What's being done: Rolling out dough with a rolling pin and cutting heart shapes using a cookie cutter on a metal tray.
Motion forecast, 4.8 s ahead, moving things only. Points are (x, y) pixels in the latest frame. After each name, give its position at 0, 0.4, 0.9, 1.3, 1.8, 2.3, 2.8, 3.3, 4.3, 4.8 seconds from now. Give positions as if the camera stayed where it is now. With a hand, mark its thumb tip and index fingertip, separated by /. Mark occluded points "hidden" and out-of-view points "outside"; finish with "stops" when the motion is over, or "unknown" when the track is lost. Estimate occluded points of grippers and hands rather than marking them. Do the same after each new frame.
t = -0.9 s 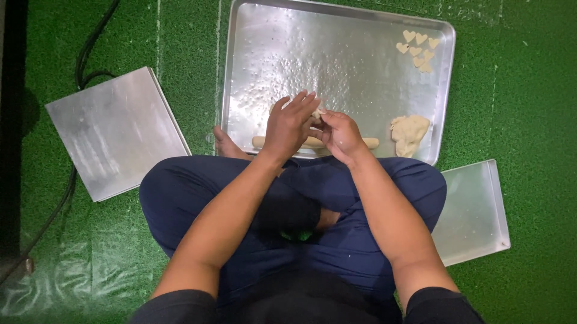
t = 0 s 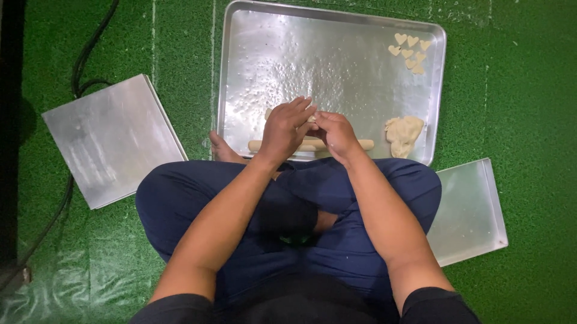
small scrap of dough: (312, 118) (348, 118) (380, 118) (399, 118) (393, 117) (386, 115) stops
left hand: (316, 125)/(316, 108) (312, 123)/(315, 113) (314, 139)/(310, 117) (316, 162)/(315, 147) (316, 165)/(308, 159) (315, 168)/(307, 160) (276, 119)/(269, 111) (260, 96)/(246, 84) stops
right hand: (315, 111)/(306, 118) (308, 117)/(307, 113) (381, 103)/(371, 107) (404, 115)/(402, 113) (386, 113)/(392, 113) (290, 115)/(288, 107) (280, 124)/(284, 108) (270, 125)/(275, 112) (269, 117)/(271, 107) (269, 117)/(269, 107)

